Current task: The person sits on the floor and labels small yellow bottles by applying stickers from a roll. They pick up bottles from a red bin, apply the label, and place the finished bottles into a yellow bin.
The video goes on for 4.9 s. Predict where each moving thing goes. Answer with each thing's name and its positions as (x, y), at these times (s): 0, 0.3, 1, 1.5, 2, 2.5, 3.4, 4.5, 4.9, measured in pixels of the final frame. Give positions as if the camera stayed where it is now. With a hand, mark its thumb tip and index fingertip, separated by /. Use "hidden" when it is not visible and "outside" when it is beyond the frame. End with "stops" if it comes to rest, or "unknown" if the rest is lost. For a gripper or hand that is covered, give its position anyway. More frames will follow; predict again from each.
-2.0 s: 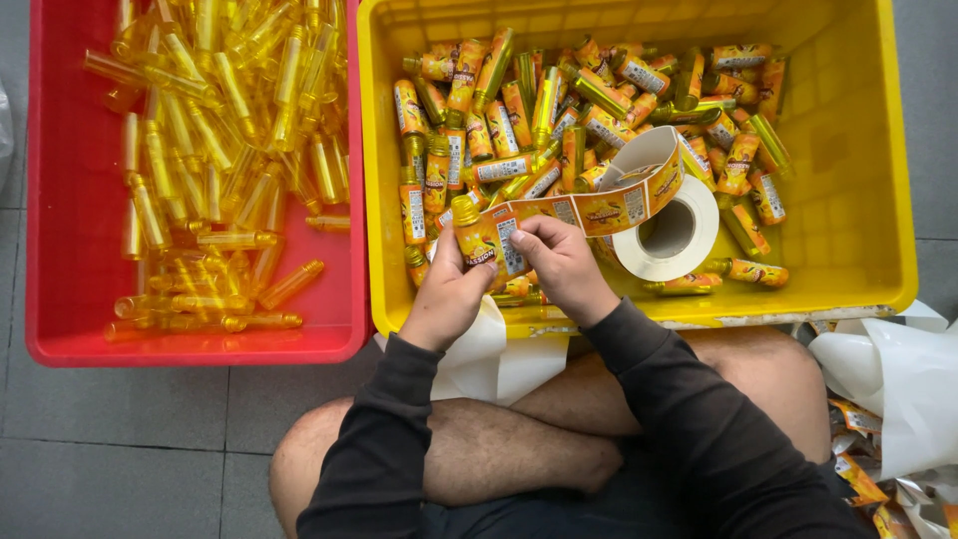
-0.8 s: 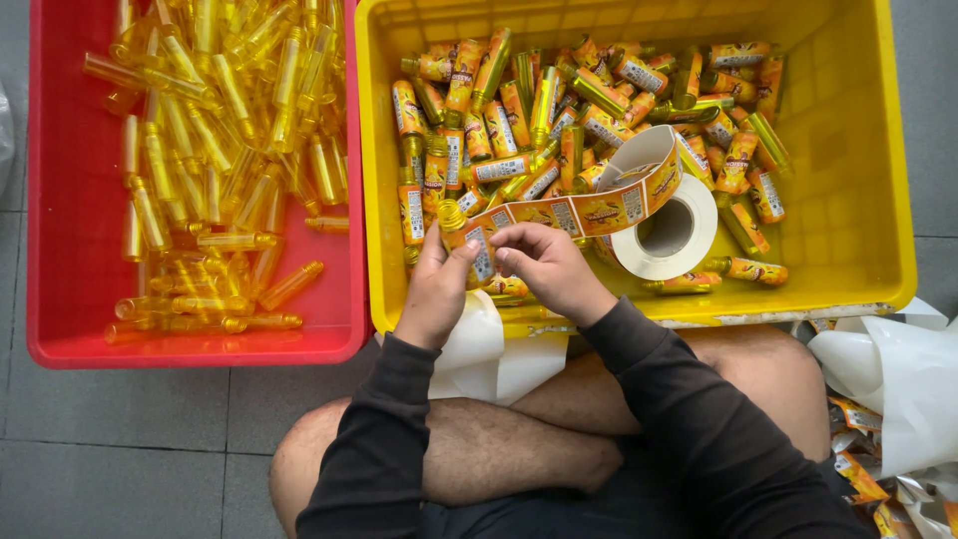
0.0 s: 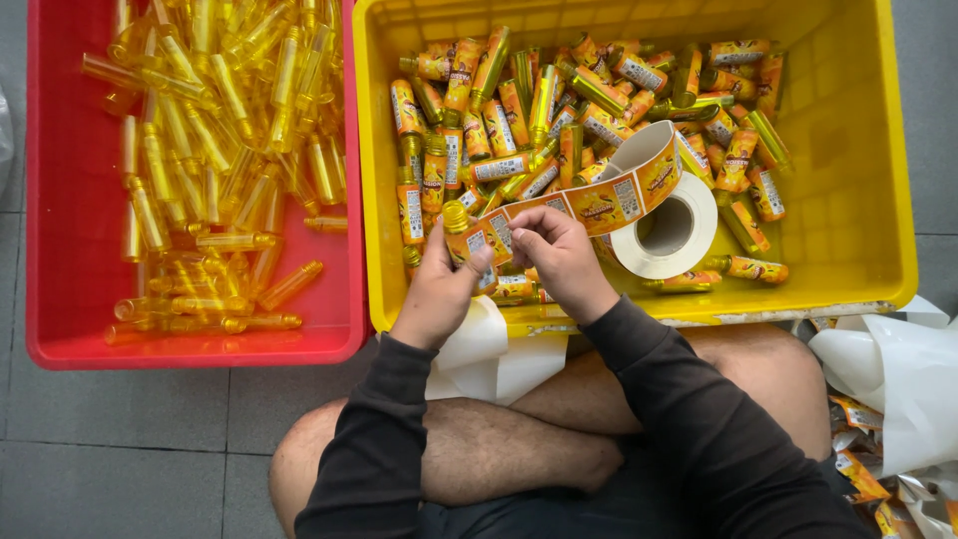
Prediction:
small yellow bottle: (467, 246) (468, 247) (463, 248) (450, 260) (458, 249) (456, 227) (487, 241) hidden hidden
roll of labels with trailing strip: (603, 205) (603, 205) (604, 204) (604, 204) (603, 204) (604, 202) (604, 202) (597, 180) (581, 188)
orange sticker label: hidden hidden hidden hidden hidden hidden (539, 213) (521, 199) (505, 213)
left hand: (489, 249)/(477, 217) (497, 282)/(448, 215) (483, 282)/(473, 224) (463, 237)/(467, 245) (493, 282)/(446, 214) (482, 246)/(438, 212) (501, 291)/(472, 199) (483, 263)/(489, 242) (478, 280)/(492, 248)
right hand: (515, 233)/(509, 226) (517, 233)/(511, 226) (513, 235)/(507, 228) (513, 236)/(507, 228) (514, 234)/(508, 226) (515, 233)/(508, 225) (492, 250)/(490, 248) (477, 258)/(489, 231) (485, 250)/(480, 244)

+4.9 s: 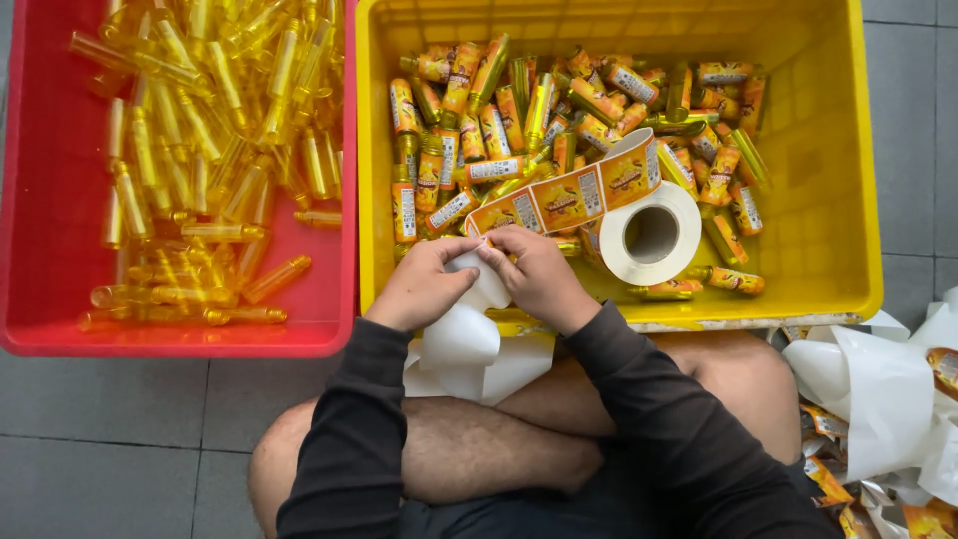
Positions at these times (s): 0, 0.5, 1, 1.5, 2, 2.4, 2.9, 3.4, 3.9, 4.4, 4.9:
small yellow bottle: (277, 279) (277, 279) (277, 279) hidden hidden hidden hidden (240, 208) (445, 233) (493, 214) (469, 207)
roll of labels with trailing strip: (569, 199) (582, 191) (636, 224) stops
orange sticker label: (501, 216) (525, 235) (456, 207) (230, 209) (251, 203) (309, 234) (299, 231) (336, 208) (532, 217) (544, 219) (546, 215)
left hand: (472, 279)/(487, 250) (436, 276)/(451, 225) (485, 291)/(430, 190) (213, 255)/(159, 192) (308, 258)/(292, 256) (293, 282)/(274, 262) (282, 273)/(278, 271) (255, 210)/(266, 206) (470, 254)/(431, 188) (500, 242)/(480, 195) (477, 225)/(454, 185)
right hand: (481, 250)/(477, 245) (547, 205)/(536, 221) (464, 261)/(466, 218) (256, 206)/(267, 218) (275, 220)/(265, 198) (332, 250)/(325, 239) (321, 239)/(316, 221) (348, 215)/(345, 192) (550, 226)/(542, 199) (548, 225)/(552, 211) (541, 226)/(548, 209)

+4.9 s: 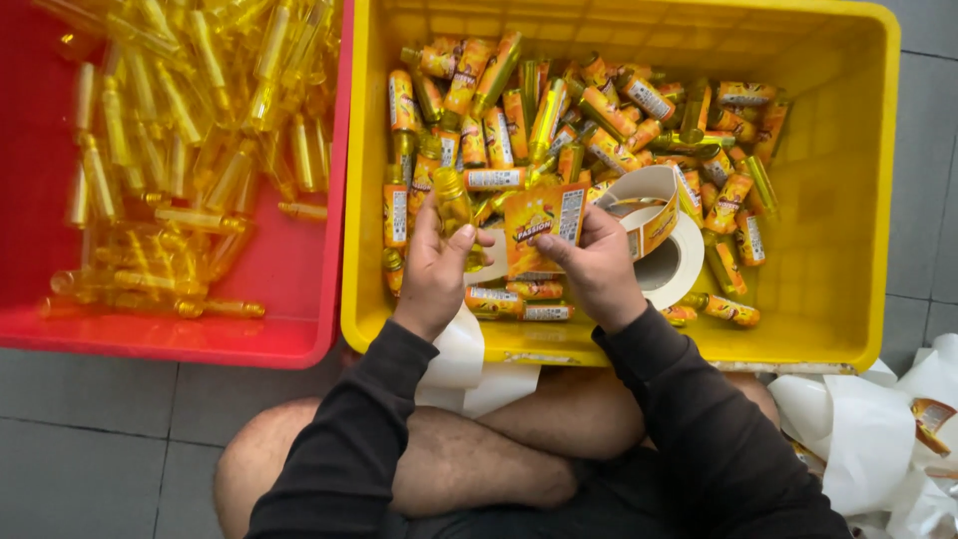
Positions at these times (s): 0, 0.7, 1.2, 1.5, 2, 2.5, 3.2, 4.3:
small yellow bottle: (458, 214) (468, 219) (465, 213) (466, 214) (468, 219) (470, 219) (471, 221) (474, 228)
orange sticker label: (545, 228) (535, 228) (513, 233) (512, 234) (511, 238) (508, 237) stops
left hand: (467, 232)/(444, 181) (457, 227)/(459, 183) (461, 232)/(461, 183) (470, 236)/(463, 183) (476, 243)/(470, 185) (475, 241)/(471, 185) (476, 243)/(472, 187) (478, 244)/(475, 193)
right hand: (538, 240)/(548, 220) (537, 236)/(543, 219) (513, 247)/(521, 229) (509, 249)/(518, 232) (507, 249)/(516, 231) (508, 249)/(516, 230) (508, 249)/(514, 231) (504, 251)/(510, 235)

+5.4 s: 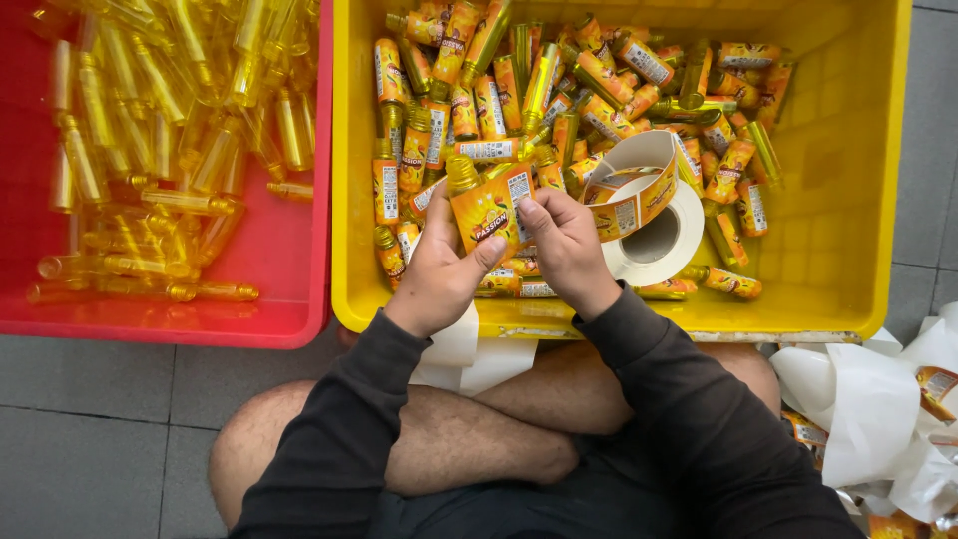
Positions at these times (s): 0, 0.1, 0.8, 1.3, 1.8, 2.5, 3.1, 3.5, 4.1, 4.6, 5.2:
left hand: (500, 243)/(477, 170) (503, 252)/(471, 169) (494, 253)/(461, 167) (490, 227)/(477, 173) (499, 237)/(477, 167) (512, 264)/(496, 185) (505, 254)/(493, 188) (474, 214)/(482, 184) (492, 255)/(486, 181) (476, 223)/(481, 189) (469, 206)/(477, 185)
right hand: (529, 197)/(522, 232) (529, 194)/(524, 230) (529, 196)/(522, 227) (525, 199)/(519, 228) (533, 188)/(527, 217) (539, 188)/(529, 217) (530, 188)/(527, 217) (524, 194)/(518, 223) (530, 186)/(525, 216) (513, 203)/(513, 230) (508, 209)/(511, 237)

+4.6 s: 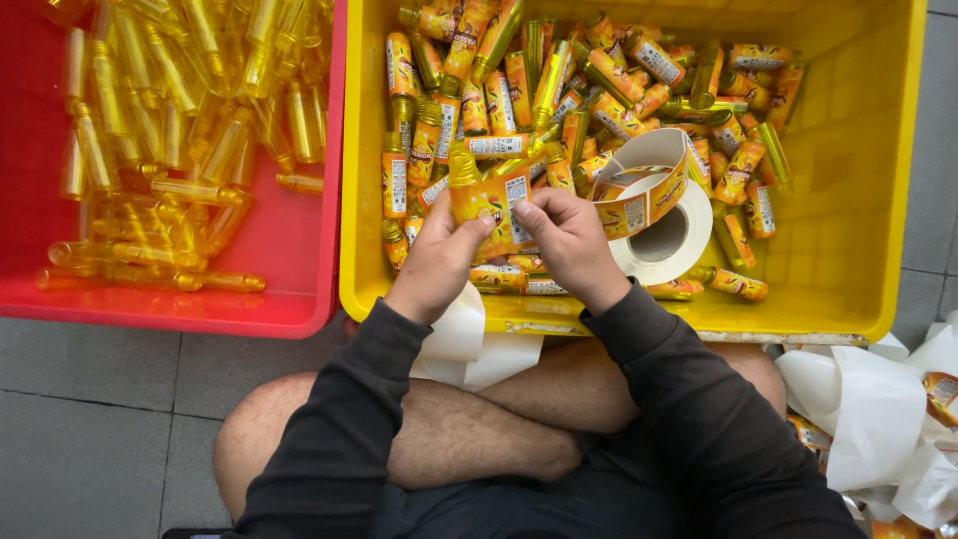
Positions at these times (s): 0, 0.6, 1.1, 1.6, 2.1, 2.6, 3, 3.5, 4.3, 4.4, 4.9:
orange sticker label: (493, 211) (489, 213) (498, 209) (493, 212) (491, 212) (487, 215) (488, 215) (484, 222) (478, 217) (478, 217) (470, 225)
left hand: (484, 222)/(489, 188) (477, 205)/(485, 184) (502, 263)/(476, 176) (498, 235)/(495, 187) (487, 216)/(486, 190) (499, 234)/(478, 178) (499, 239)/(479, 178) (479, 210)/(476, 174) (478, 217)/(473, 175) (479, 214)/(475, 174) (462, 199)/(466, 174)
right hand: (521, 202)/(521, 230) (516, 209)/(518, 237) (526, 198)/(526, 227) (521, 204)/(519, 231) (513, 208)/(515, 233) (512, 212)/(511, 233) (514, 213)/(513, 233) (502, 224)/(504, 241) (512, 213)/(508, 220) stops

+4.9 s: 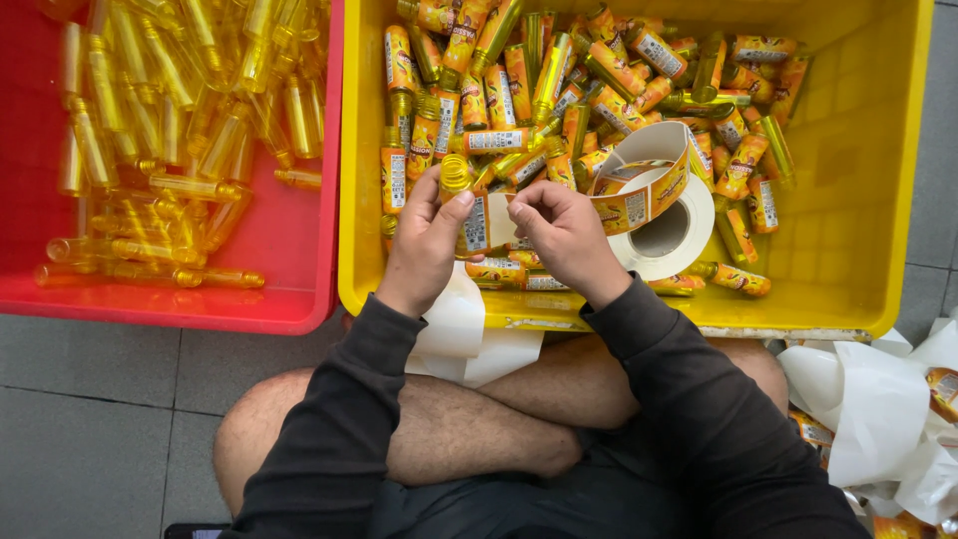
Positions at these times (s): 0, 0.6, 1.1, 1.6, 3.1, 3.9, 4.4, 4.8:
small yellow bottle: (463, 205) (474, 194) (448, 199) (479, 203) (437, 167) (412, 165) stops
roll of labels with trailing strip: (635, 208) (635, 208) (635, 208) (635, 208) (635, 208) (609, 212) (600, 181) (586, 174)
orange sticker label: (470, 222) (477, 203) (451, 216) (481, 215) (438, 175) (412, 172) stops
left hand: (462, 195)/(466, 170) (493, 254)/(472, 165) (461, 186)/(472, 193) (499, 260)/(468, 177) (453, 169)/(435, 155) (438, 222)/(435, 215) (485, 223)/(492, 199) (477, 234)/(504, 185)
right hand: (512, 207)/(510, 213) (513, 207)/(510, 213) (513, 209)/(511, 215) (513, 209)/(509, 216) (509, 218)/(505, 218) (526, 216)/(520, 205) (502, 217)/(511, 203) (499, 232)/(500, 218)

